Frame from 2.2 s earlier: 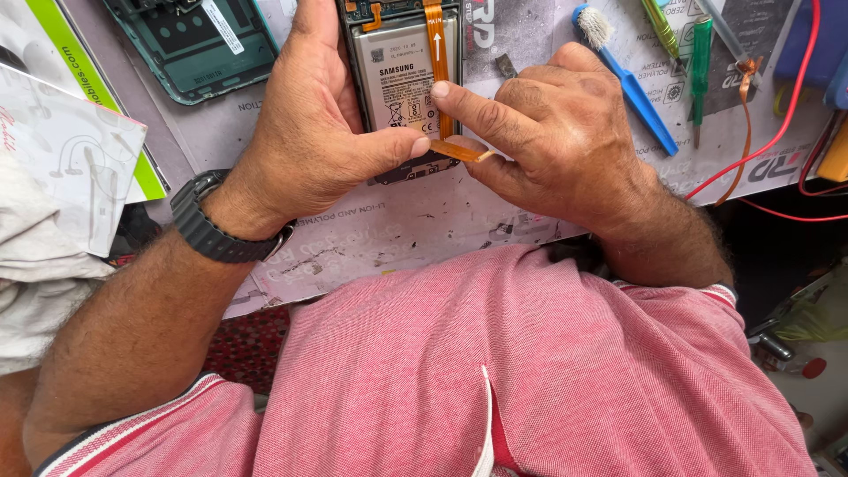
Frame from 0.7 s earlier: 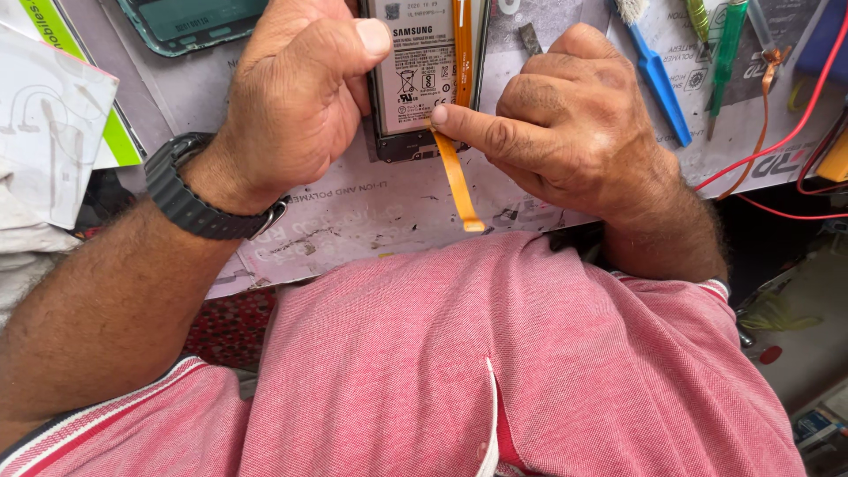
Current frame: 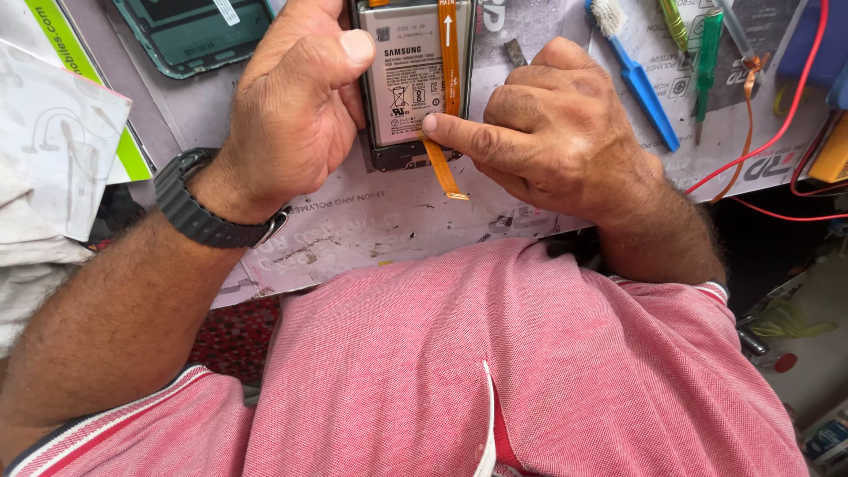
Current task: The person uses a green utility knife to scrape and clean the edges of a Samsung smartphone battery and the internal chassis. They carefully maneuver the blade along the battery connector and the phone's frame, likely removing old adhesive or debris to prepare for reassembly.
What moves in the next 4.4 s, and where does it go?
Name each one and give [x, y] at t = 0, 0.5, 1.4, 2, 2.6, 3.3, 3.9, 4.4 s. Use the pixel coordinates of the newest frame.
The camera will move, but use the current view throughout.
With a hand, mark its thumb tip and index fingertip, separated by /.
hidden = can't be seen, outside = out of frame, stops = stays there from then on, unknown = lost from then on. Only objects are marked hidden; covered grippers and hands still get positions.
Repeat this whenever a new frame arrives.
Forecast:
opened Samsung smartphone: [415, 50] [416, 49] [420, 47] [423, 48] [415, 37] [420, 34] [417, 29] [414, 30]
left hand: [366, 24]/outside [370, 41]/outside [384, 5]/outside [361, 37]/outside [355, 37]/outside [353, 37]/outside [355, 48]/outside [351, 51]/outside
right hand: [459, 147]/[424, 126] [457, 148]/[419, 125] [460, 146]/[426, 125] [463, 148]/[432, 131] [466, 136]/[441, 109] [459, 133]/[440, 102] [460, 142]/[439, 108] [461, 144]/[440, 114]

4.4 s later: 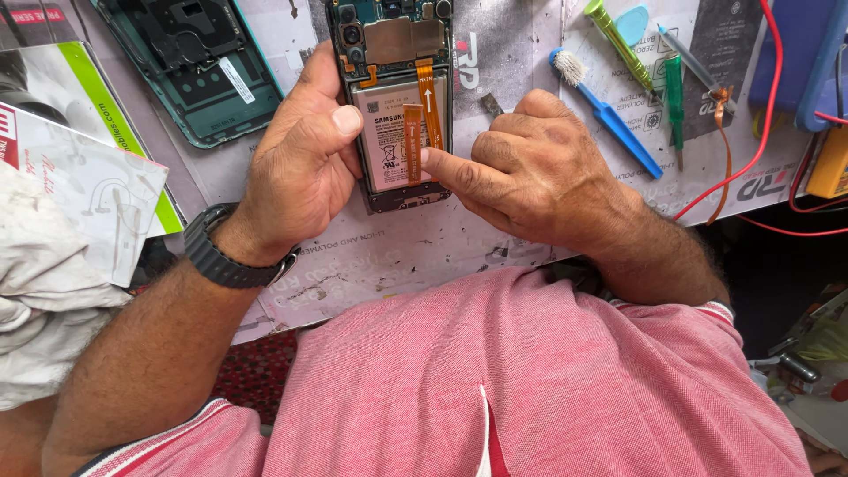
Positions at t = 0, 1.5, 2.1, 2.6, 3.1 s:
opened Samsung smartphone: [395, 95] [373, 197] [384, 181] [385, 169] [385, 173]
green utility knife: hidden [503, 230] [534, 251] [538, 250] [532, 231]
left hand: [345, 115]/[386, 48] [318, 139]/[348, 134] [316, 138]/[358, 139] [326, 146]/[370, 122] [327, 151]/[369, 132]
right hand: [448, 184]/[424, 158] [507, 188]/[528, 172] [532, 174]/[549, 182] [532, 173]/[547, 155] [535, 173]/[546, 157]

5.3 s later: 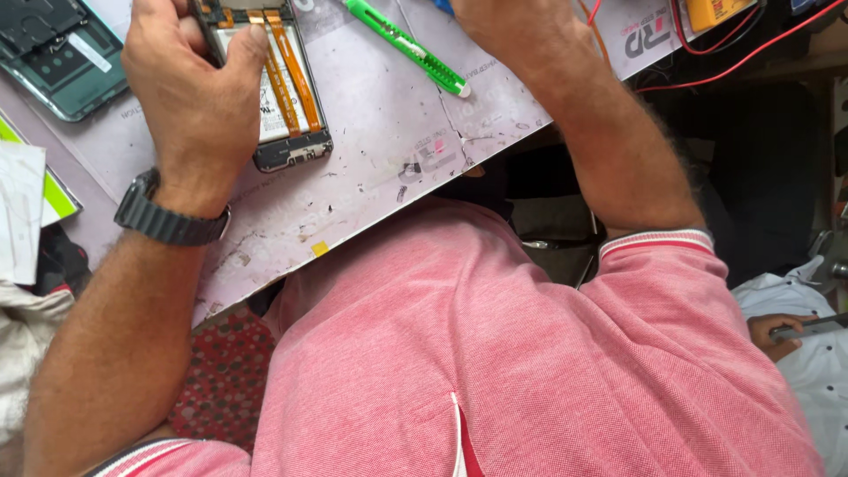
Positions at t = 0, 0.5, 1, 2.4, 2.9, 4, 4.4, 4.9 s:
opened Samsung smartphone: [272, 73] [288, 61] [305, 47] [294, 56] [295, 56] [297, 56] [291, 44] [294, 57]
lime-green precision screwdriver: hidden hidden [353, 26] [332, 37] [320, 40] [331, 53] stops

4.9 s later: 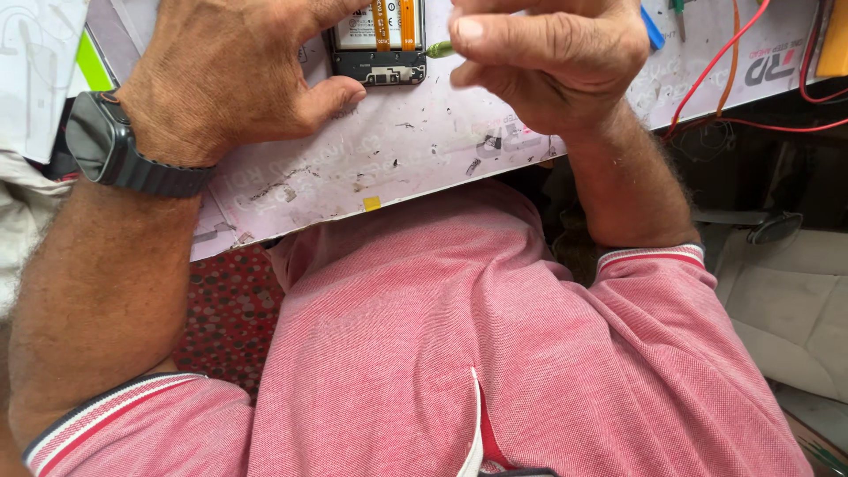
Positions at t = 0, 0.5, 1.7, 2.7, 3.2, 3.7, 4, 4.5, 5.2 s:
opened Samsung smartphone: [380, 33] [380, 34] outside outside [377, 31] [371, 35] stops
lime-green precision screwdriver: [443, 49] [442, 51] hidden hidden [435, 55] [430, 43] [428, 41] [434, 40] [444, 32]
left hand: [354, 92]/[367, 2] [352, 93]/[364, 2] [347, 98]/outside [370, 94]/outside [356, 92]/[350, 17] [359, 87]/[332, 14] [357, 88]/[332, 14] [360, 88]/[335, 17] [363, 92]/[339, 18]
right hand: [453, 57]/[465, 31] [455, 65]/[466, 37] [438, 62]/[450, 38] [438, 69]/[435, 41] [448, 53]/[449, 33] [444, 52]/[453, 33] stops

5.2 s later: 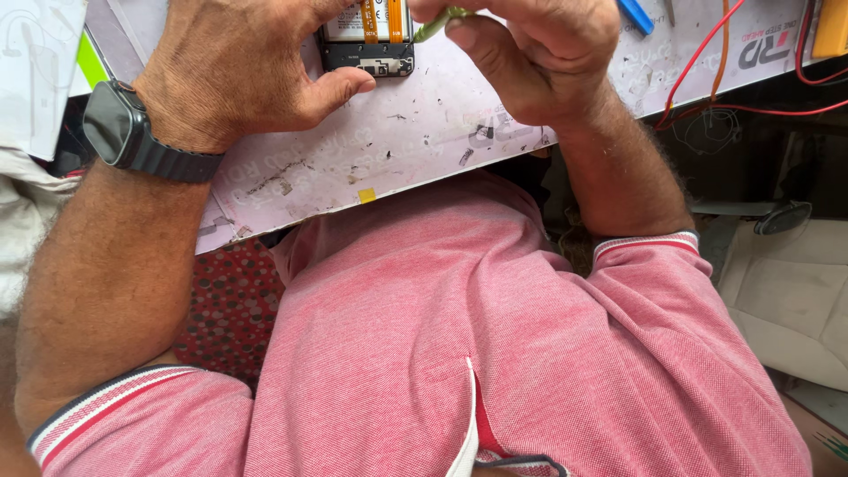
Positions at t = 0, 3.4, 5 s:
opened Samsung smartphone: [370, 29] [368, 29] [391, 41]
left hand: [364, 87]/[339, 15] [361, 87]/[338, 13] [364, 50]/[355, 35]
right hand: [437, 43]/[443, 19] [448, 30]/[456, 8] unknown

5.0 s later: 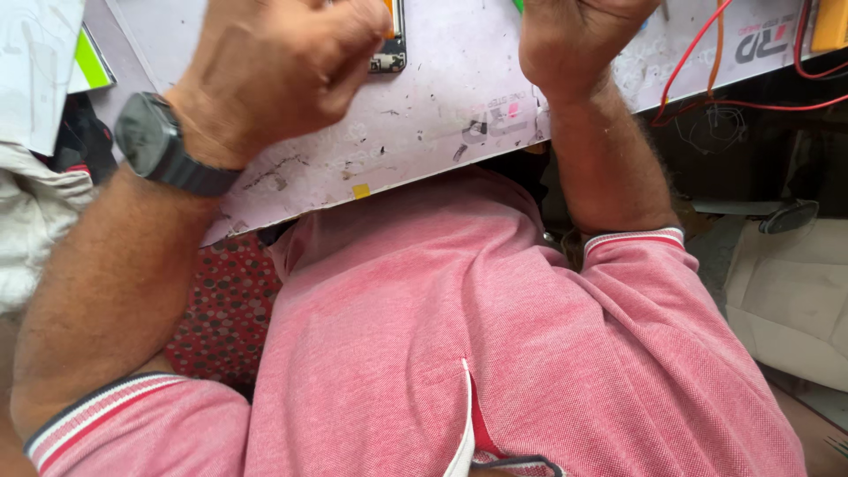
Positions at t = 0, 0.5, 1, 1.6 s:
left hand: [363, 52]/[353, 38] [372, 33]/[369, 23] outside [399, 22]/[413, 1]

